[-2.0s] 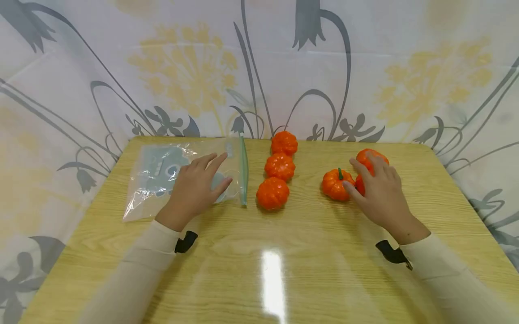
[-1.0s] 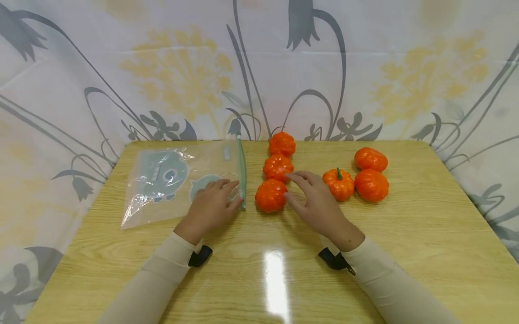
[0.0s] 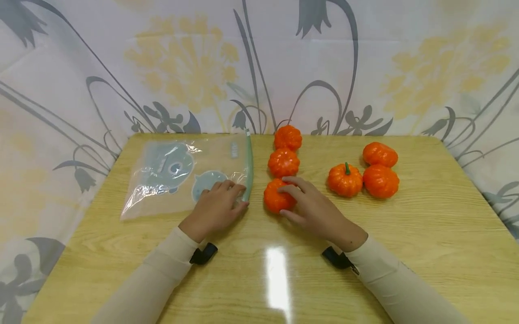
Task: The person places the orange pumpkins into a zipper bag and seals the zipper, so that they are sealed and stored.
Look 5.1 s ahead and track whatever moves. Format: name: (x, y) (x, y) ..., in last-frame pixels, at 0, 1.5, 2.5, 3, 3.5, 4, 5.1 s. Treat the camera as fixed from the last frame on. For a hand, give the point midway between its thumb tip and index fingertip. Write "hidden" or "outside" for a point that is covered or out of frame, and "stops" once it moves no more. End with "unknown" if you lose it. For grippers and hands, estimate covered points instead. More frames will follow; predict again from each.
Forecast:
clear zipper bag with blue print: (191, 173) (194, 176) (195, 176) (196, 175) (195, 175) (195, 175) (202, 180)
small orange pumpkin: (279, 195) (286, 205) (287, 206) (285, 208) (286, 206) stops
left hand: (250, 195) (248, 203) (247, 203) (247, 205) (247, 204) (248, 204) (251, 210)

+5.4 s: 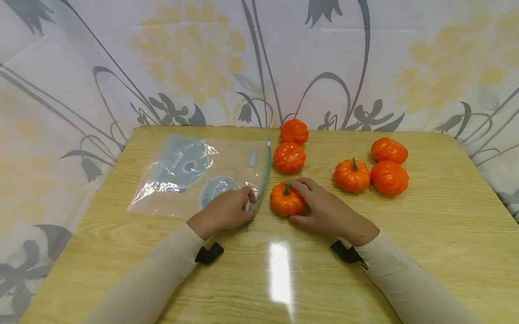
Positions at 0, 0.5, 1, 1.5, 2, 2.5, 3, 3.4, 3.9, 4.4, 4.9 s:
clear zipper bag with blue print: (205, 176) (204, 175) (204, 177) (205, 178) (205, 181) (205, 183) (203, 188) (203, 190) stops
small orange pumpkin: (287, 200) (284, 201) (278, 185) (275, 184) (275, 186) (276, 188) (274, 190) (272, 191) (270, 190) (264, 191) (263, 189)
left hand: (255, 206) (255, 206) (256, 207) (256, 205) (257, 204) (259, 206) (261, 209) (262, 209) stops
right hand: (288, 200) (285, 202) (279, 185) (277, 185) (277, 185) (278, 188) (276, 190) (277, 192) (274, 187) (274, 191) (278, 190)

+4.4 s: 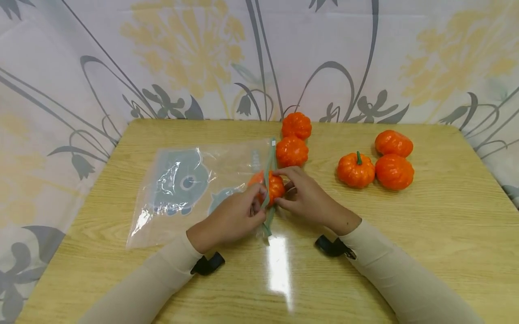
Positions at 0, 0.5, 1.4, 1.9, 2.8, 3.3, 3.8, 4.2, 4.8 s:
small orange pumpkin: (266, 187) (263, 186) (260, 185) (255, 184) (245, 182) stops
right hand: (276, 187) (280, 186) (278, 183) (275, 186) (293, 161) (288, 152) (289, 155) (294, 157) (296, 158)

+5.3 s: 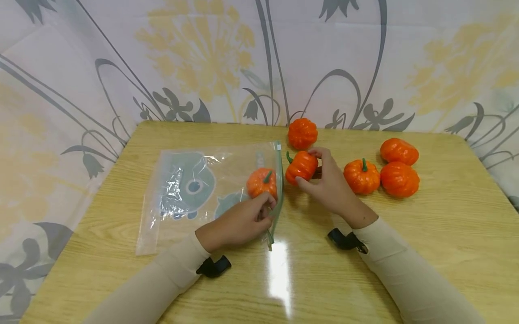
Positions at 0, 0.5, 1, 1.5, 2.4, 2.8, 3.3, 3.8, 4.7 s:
small orange pumpkin: (301, 168) (296, 175) (290, 180) (284, 185) (280, 184) (276, 184) (274, 184) (271, 184) (269, 186)
right hand: (304, 165) (299, 173) (296, 180) (293, 186) (288, 183) (287, 182) (290, 184) (289, 185) (299, 170)

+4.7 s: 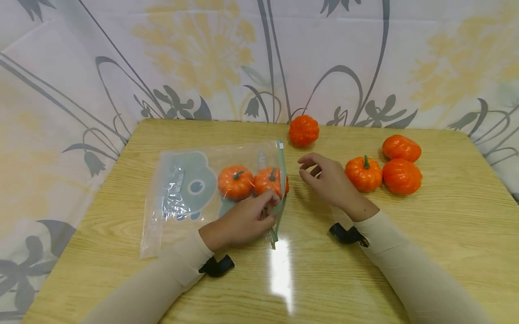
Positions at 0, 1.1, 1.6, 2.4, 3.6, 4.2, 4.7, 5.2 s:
small orange pumpkin: (303, 131) (301, 131) (300, 133) (301, 142) (304, 154) (301, 170) (302, 173) (301, 176)
right hand: (300, 167) (301, 123) (304, 128) (300, 139) (306, 155) (306, 171) stops

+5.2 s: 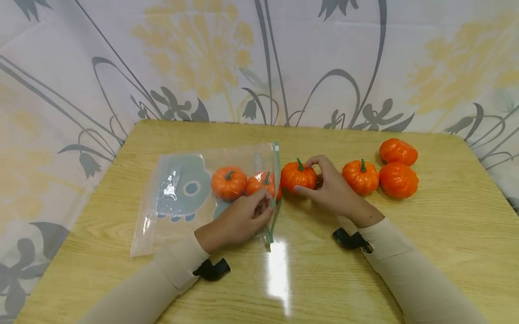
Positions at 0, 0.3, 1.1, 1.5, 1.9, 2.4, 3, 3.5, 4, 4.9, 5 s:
small orange pumpkin: (298, 178) (296, 181) (292, 185) (290, 187) (287, 189) (282, 187) (279, 186) (277, 185) (273, 184) (266, 184) (266, 184)
right hand: (303, 178) (299, 182) (294, 187) (291, 193) (289, 192) (290, 187) (290, 187) (293, 189) (291, 188) (293, 187) (297, 186)

